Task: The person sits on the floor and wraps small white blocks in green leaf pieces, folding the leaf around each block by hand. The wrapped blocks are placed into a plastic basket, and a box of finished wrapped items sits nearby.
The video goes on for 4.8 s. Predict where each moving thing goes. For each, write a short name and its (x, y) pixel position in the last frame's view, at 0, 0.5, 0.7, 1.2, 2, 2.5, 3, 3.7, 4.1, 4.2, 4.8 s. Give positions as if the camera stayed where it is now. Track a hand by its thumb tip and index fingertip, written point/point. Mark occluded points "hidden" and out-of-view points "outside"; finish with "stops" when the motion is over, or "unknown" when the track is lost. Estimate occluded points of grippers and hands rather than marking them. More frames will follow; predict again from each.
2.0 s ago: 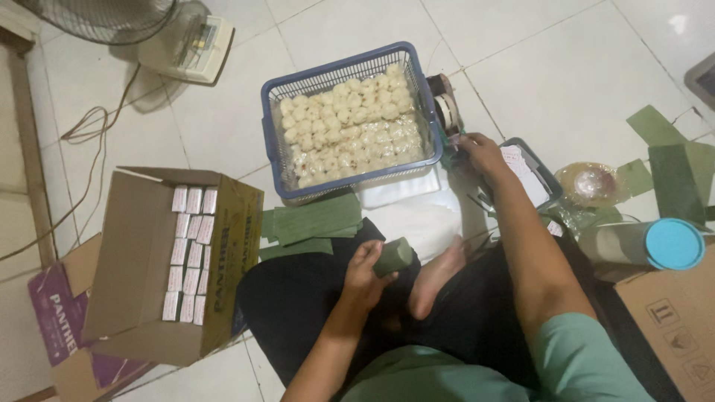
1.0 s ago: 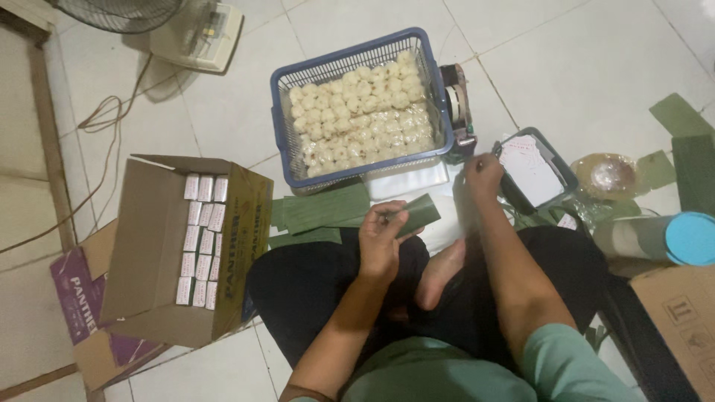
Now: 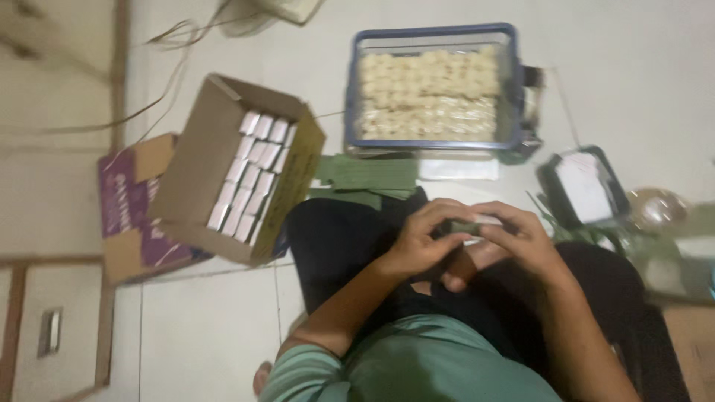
green leaf-wrapped packet with label: (460, 228) (347, 161) (252, 130) (259, 153) hidden hidden hidden hidden hidden hidden hidden
clear plastic wrapping sheet: hidden hidden hidden hidden hidden (478, 208) (481, 212) (460, 198) (467, 204) (466, 217) (351, 43)
left hand: (465, 237)/(467, 215) (345, 178)/(328, 161) (268, 140)/(244, 134) (271, 148)/(256, 146) (477, 234)/(476, 231) (479, 229)/(480, 226) (473, 213)/(466, 213) (461, 207)/(456, 203) (473, 216)/(474, 207) (459, 210)/(460, 205) (365, 62)/(357, 34)
right hand: (482, 230)/(474, 210) (397, 212)/(394, 169) (387, 222)/(385, 193) (409, 243)/(410, 222) (519, 201)/(519, 197) (500, 194)/(504, 188) (506, 193)/(508, 189) (476, 206)/(472, 205) (471, 214)/(482, 190) (459, 228)/(468, 206) (466, 216)/(466, 210)

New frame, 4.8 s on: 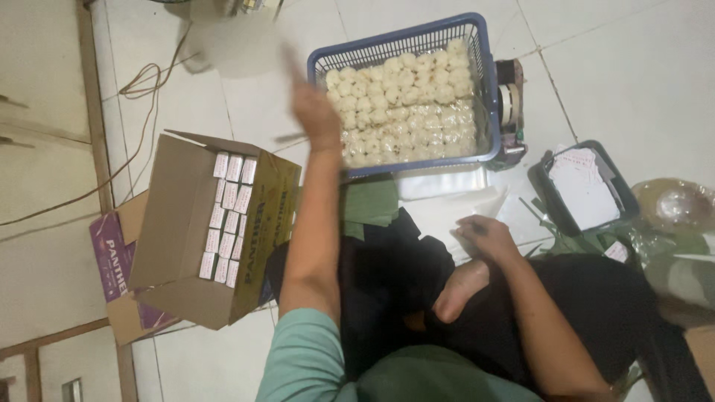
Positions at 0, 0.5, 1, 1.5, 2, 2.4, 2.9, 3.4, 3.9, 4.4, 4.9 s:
clear plastic wrapping sheet: (295, 73) (373, 96) (380, 125) (422, 225) (433, 230) (420, 234) (426, 229) (422, 232) (427, 223) (432, 234) (400, 243)
small white food block: hidden hidden (385, 138) (418, 227) (426, 245) (416, 248) (421, 242) (428, 241) (432, 228) (439, 237) (404, 243)
green leaf piece: hidden hidden hidden hidden hidden hidden hidden hidden hidden (320, 207) (381, 247)
left hand: (316, 89)/(300, 61) (384, 117)/(385, 110) (398, 123)/(396, 120) (425, 216)/(426, 206) (407, 235)/(420, 205) (395, 241)/(399, 199) (432, 246)/(423, 205) (425, 231)/(427, 213) (365, 207)/(362, 192) (325, 190)/(325, 187) (370, 218)/(396, 222)
right hand: (458, 229)/(459, 221) (460, 229)/(461, 223) (458, 222)/(461, 217) (446, 245)/(442, 217) (436, 263)/(438, 238) (424, 272)/(419, 247) (425, 266)/(444, 228) (430, 246)/(442, 217) (439, 228)/(433, 215) (446, 245)/(443, 229) (415, 247)/(414, 230)

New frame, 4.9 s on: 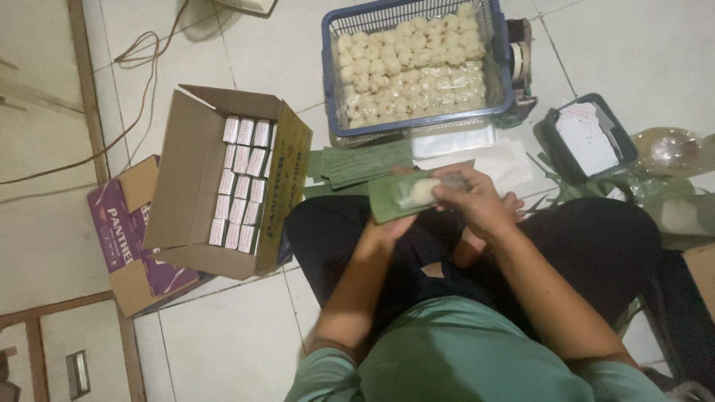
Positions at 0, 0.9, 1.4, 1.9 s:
green leaf piece: (402, 197) (456, 169) (452, 177) (448, 191)
left hand: (391, 169)/(415, 173) (459, 186)/(442, 153) (444, 185)/(444, 155) (444, 188)/(433, 178)
right hand: (437, 191)/(435, 177) (467, 182)/(485, 157) (454, 194)/(461, 169) (452, 195)/(463, 185)

